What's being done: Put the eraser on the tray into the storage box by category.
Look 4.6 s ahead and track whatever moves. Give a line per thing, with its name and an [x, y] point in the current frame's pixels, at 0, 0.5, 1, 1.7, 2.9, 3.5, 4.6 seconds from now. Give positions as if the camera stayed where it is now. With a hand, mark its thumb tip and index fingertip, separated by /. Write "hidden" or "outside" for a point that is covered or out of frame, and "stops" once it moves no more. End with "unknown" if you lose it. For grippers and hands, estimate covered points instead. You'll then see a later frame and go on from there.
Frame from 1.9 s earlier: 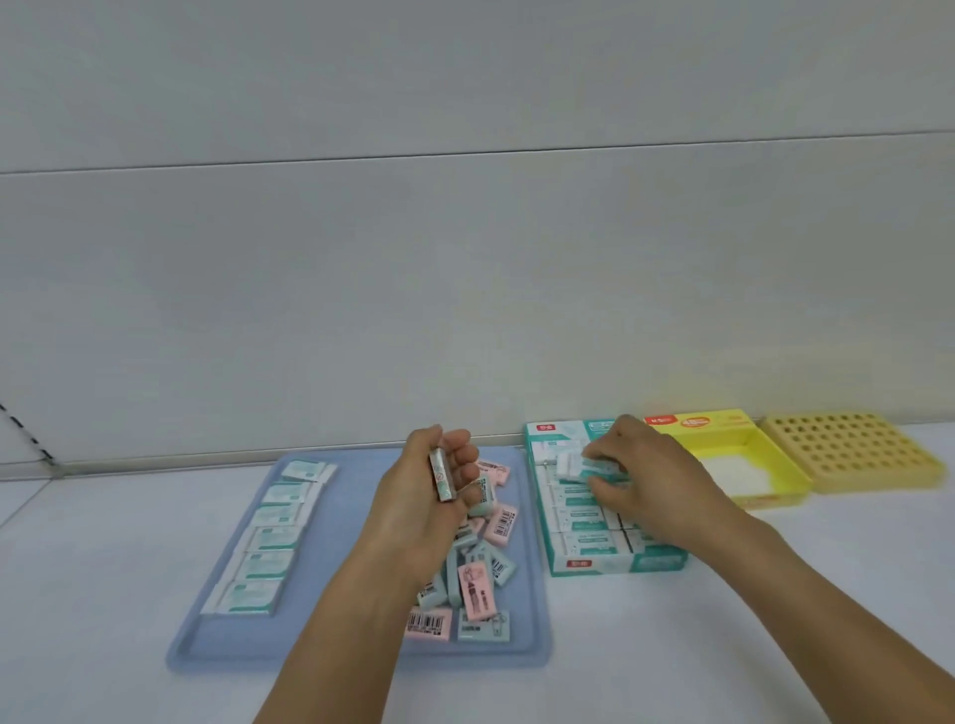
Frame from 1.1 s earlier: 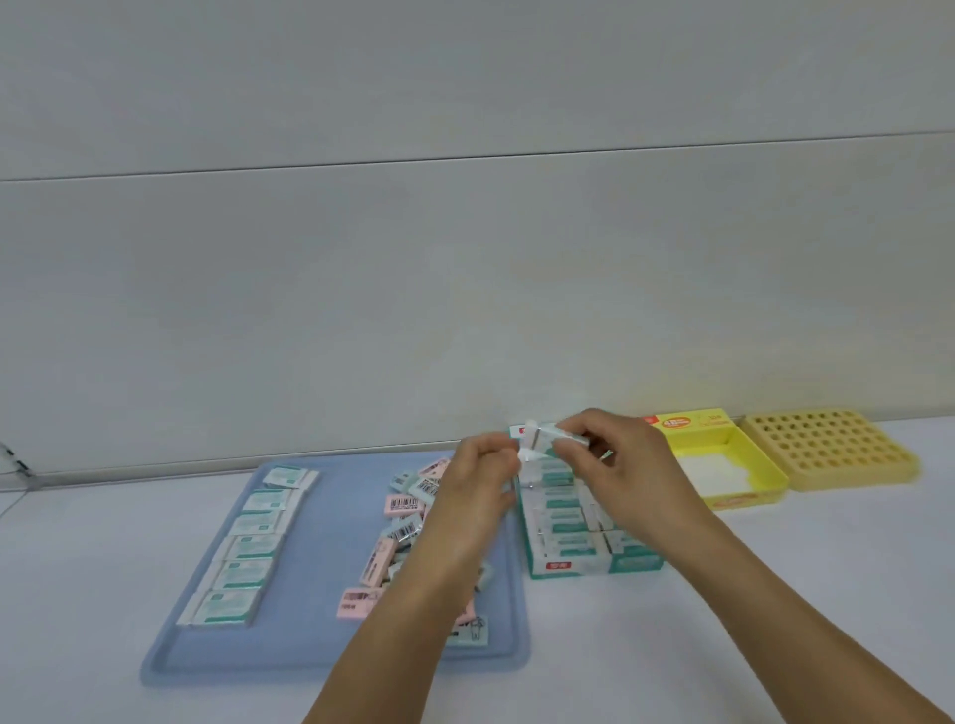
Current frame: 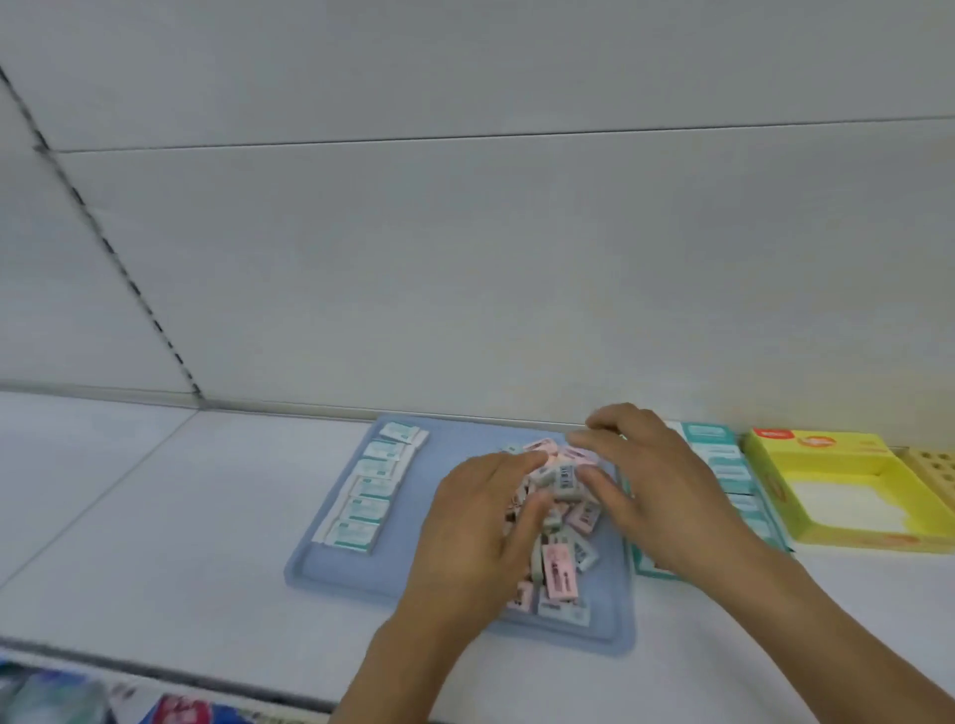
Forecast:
white and teal eraser: [349, 534] [366, 542] [381, 513] [597, 464] [731, 499] hidden hidden
white and teal eraser: [361, 509] [370, 508] [447, 477] [676, 499] hidden hidden hidden
white and teal eraser: [372, 488] [372, 488] [372, 488] [372, 488] [372, 488] [387, 513] [550, 456]
white and teal eraser: [379, 469] [379, 469] [379, 469] [379, 469] [379, 469] hidden [689, 526]
left hand: [550, 491]/[553, 453] [366, 550]/[362, 519] [384, 522]/[378, 512] [593, 475]/[600, 466] [677, 522]/[679, 472] [368, 523]/[389, 483] [565, 471]/[556, 462]
right hand: [582, 474]/[570, 443] [369, 504]/[399, 503] [453, 471]/[452, 469] [685, 496]/[679, 505] [718, 479]/[711, 477] [399, 464]/[415, 477] [712, 515]/[714, 507]

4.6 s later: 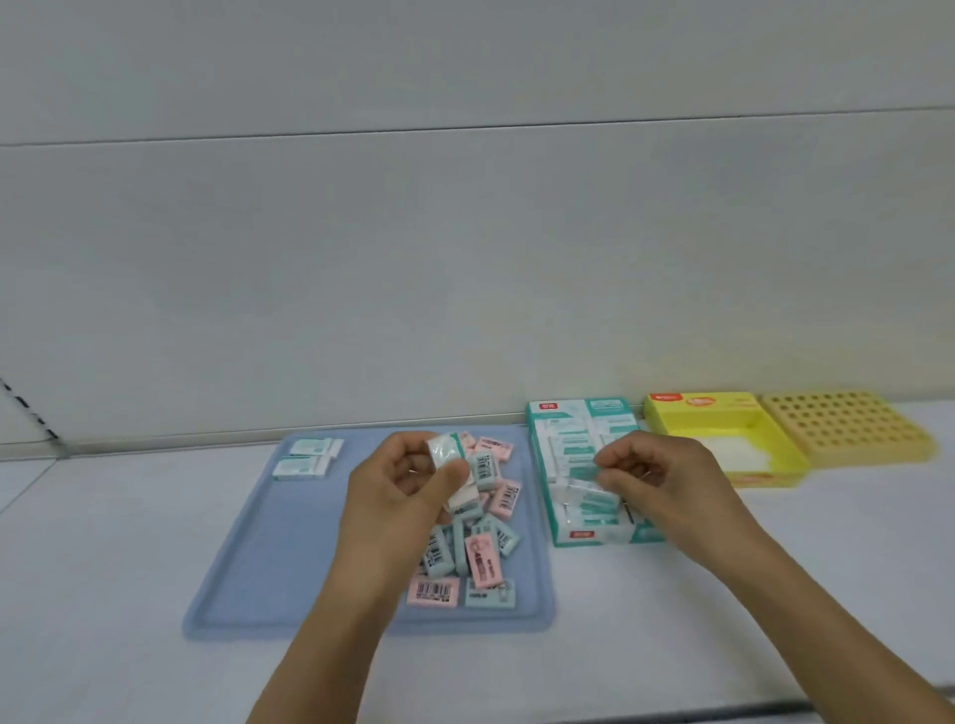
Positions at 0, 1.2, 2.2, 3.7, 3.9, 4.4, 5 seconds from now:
white and teal eraser: [448, 452] [650, 465] hidden hidden hidden hidden hidden
white and teal eraser: [301, 467] [301, 467] hidden [474, 439] [486, 444] [542, 447] [651, 514]
white and teal eraser: [315, 448] [315, 448] hidden [589, 490] [596, 507] hidden hidden
left hand: [462, 465]/[452, 457] [604, 475]/[600, 461] [352, 446]/[352, 406] [473, 452]/[482, 438] [486, 453]/[495, 439] [537, 470]/[542, 437] [593, 526]/[611, 483]
right hand: [599, 480]/[599, 473] [646, 472]/[648, 463] [538, 456]/[513, 454] [606, 509]/[609, 480] [613, 528]/[611, 499] [587, 472]/[576, 457] [677, 526]/[680, 534]

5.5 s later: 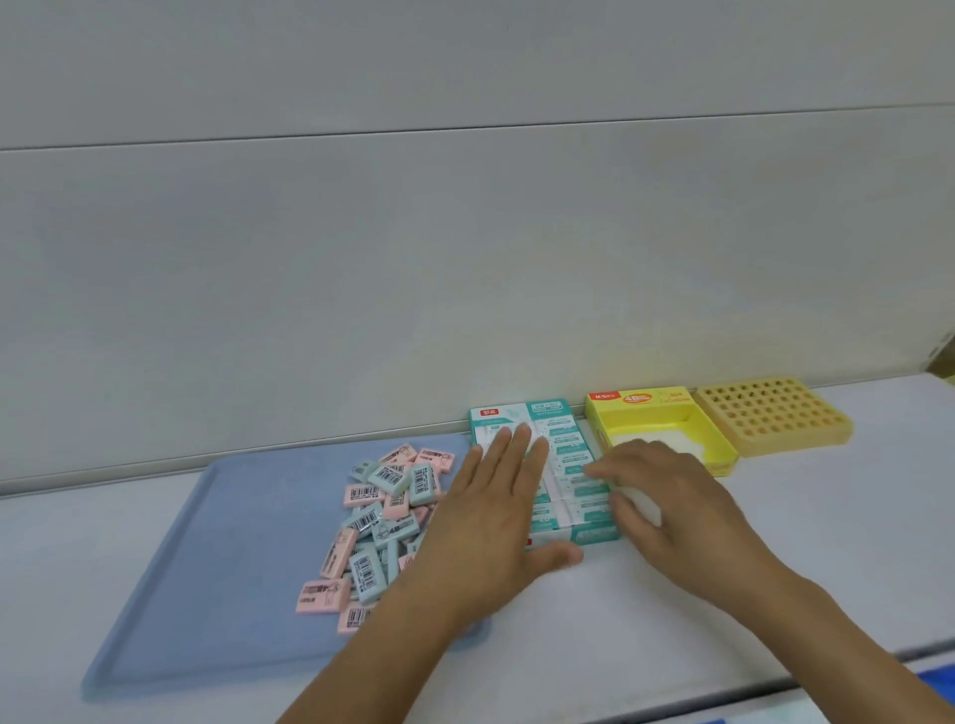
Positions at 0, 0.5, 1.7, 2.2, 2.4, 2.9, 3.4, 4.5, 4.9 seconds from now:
teal eraser box: [542, 472] [553, 469] [670, 453] stops
yellow cardboard box: [658, 431] [697, 405] [552, 489] [557, 501] [557, 501] [557, 501] [560, 502] [565, 537] [563, 536]
small pale blue eraser: hidden hidden [420, 484] [428, 476] [465, 471] [570, 459] [584, 471] [564, 502] [528, 496]
small pale blue eraser: hidden hidden [390, 479] [372, 472] [395, 423] hidden hidden hidden hidden
left hand: [579, 536]/[545, 430] [607, 540]/[558, 435] [364, 482]/[396, 436] [383, 471]/[377, 465] [395, 425]/[388, 403] [548, 439]/[548, 471] [559, 461]/[543, 425] [553, 502]/[487, 456] [541, 503]/[486, 470]
right hand: [614, 502]/[590, 474] [722, 447]/[711, 443] [538, 532]/[545, 532] [413, 488]/[416, 452] [513, 414]/[507, 422] [585, 430]/[566, 439] [607, 453]/[584, 455] [559, 501]/[549, 480] [527, 483]/[522, 481]

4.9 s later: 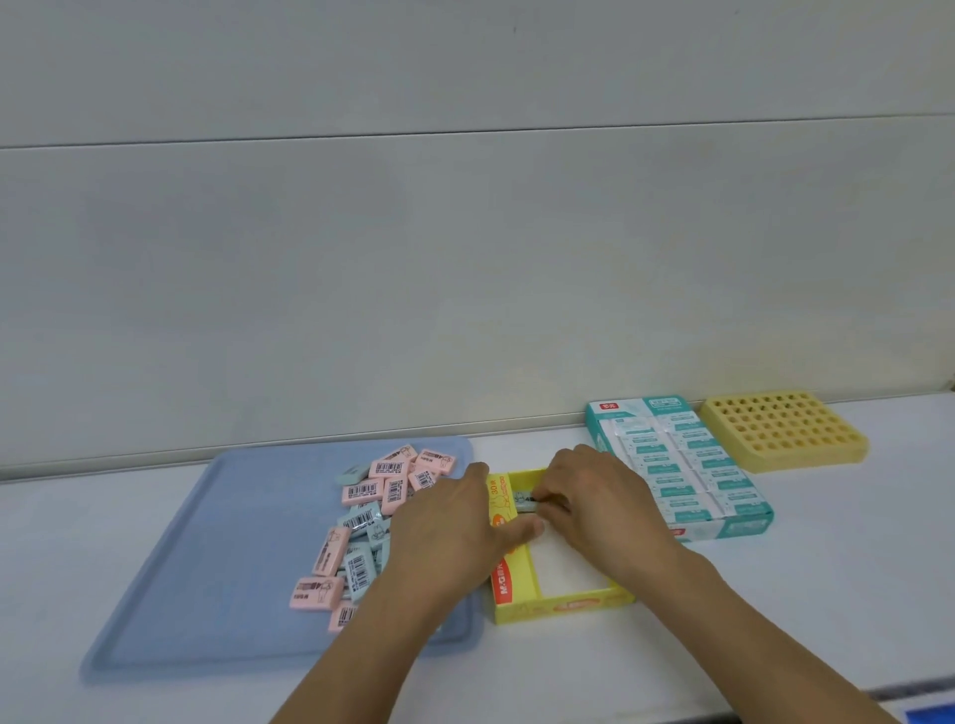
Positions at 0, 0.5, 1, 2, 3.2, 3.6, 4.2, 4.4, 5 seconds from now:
small pale blue eraser: hidden [481, 480] [503, 470] [536, 514] hidden [531, 517] stops
small pale blue eraser: hidden hidden hidden hidden [385, 530] [447, 451] [540, 544] stops
small pale blue eraser: [352, 475] [352, 475] [352, 475] [352, 475] [358, 467] [374, 442] [495, 490] [498, 501] [555, 465]
left hand: [540, 510]/[487, 474] [437, 405]/[493, 401] [475, 400]/[523, 411] [557, 589]/[511, 455] [350, 468]/[348, 461] [357, 452]/[367, 443] [477, 493]/[488, 482] [494, 517]/[487, 479] [545, 489]/[547, 473]
right hand: [527, 489]/[523, 487] [488, 465]/[489, 453] [514, 462]/[517, 472] [522, 498]/[521, 486] [390, 522]/[386, 513] [444, 468]/[452, 448] [526, 541]/[538, 530] [522, 535]/[528, 522] [552, 453]/[548, 456]

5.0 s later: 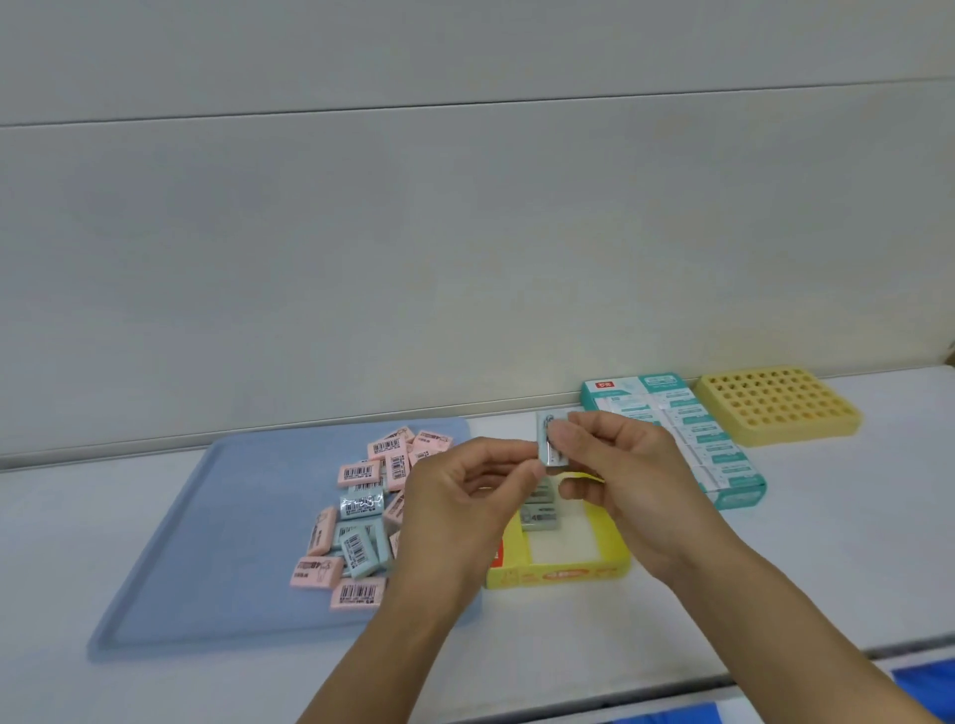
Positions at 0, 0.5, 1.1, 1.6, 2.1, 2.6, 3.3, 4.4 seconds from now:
small pale blue eraser: [551, 440] [544, 542] [539, 535] hidden hidden hidden hidden hidden
small pale blue eraser: [358, 549] [358, 549] [358, 549] [356, 546] [390, 479] [488, 425] [540, 483] [548, 553]
small pale blue eraser: [361, 503] [361, 503] [361, 503] [368, 481] [356, 468] [443, 498] [459, 488] [478, 526]
left hand: [541, 465]/[543, 448] [547, 570]/[516, 448] [513, 521]/[496, 450] [379, 494]/[360, 470] [344, 458]/[345, 465] [471, 423]/[502, 466] [521, 472]/[525, 470] [547, 572]/[510, 473]
right hand: [548, 429]/[544, 432] [539, 529]/[541, 529] [524, 507]/[523, 517] [354, 562]/[398, 533] [400, 482]/[402, 498] [496, 438]/[488, 433] [553, 470]/[533, 462] [537, 544]/[538, 545]

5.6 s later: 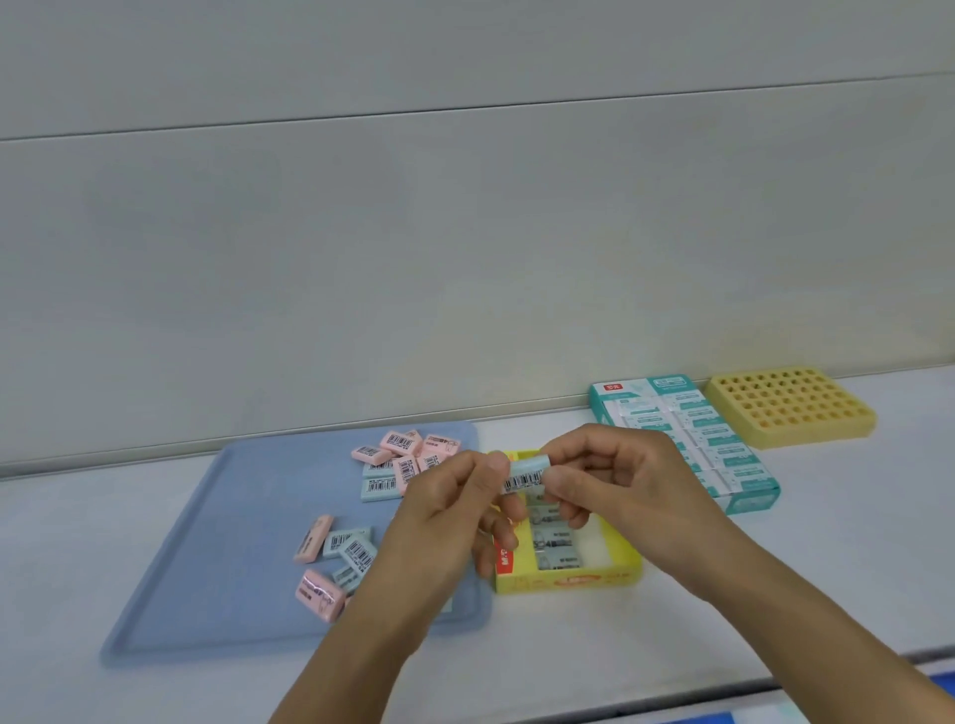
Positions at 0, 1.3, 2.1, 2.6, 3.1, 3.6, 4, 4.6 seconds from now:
small pale blue eraser: [525, 476] hidden [541, 496] stops
small pink eraser: hidden [427, 468] [507, 420] [565, 466] [562, 472] [557, 466] hidden hidden
small pink eraser: [372, 454] [372, 452] [447, 428] [490, 464] [490, 466] [488, 455] [527, 433] [571, 456]
left hand: [507, 460]/[521, 483] [370, 451]/[371, 454] [496, 427]/[486, 453] [538, 479]/[497, 433] [537, 481]/[499, 435] [524, 487]/[486, 395] [515, 433]/[521, 450] [554, 485]/[508, 412]
right hand: [542, 482]/[541, 473] [420, 476]/[432, 463] [520, 433]/[517, 409] [567, 463]/[575, 449] [581, 451]/[574, 455] [536, 434]/[531, 431] [535, 427]/[539, 422] [563, 457]/[576, 455]

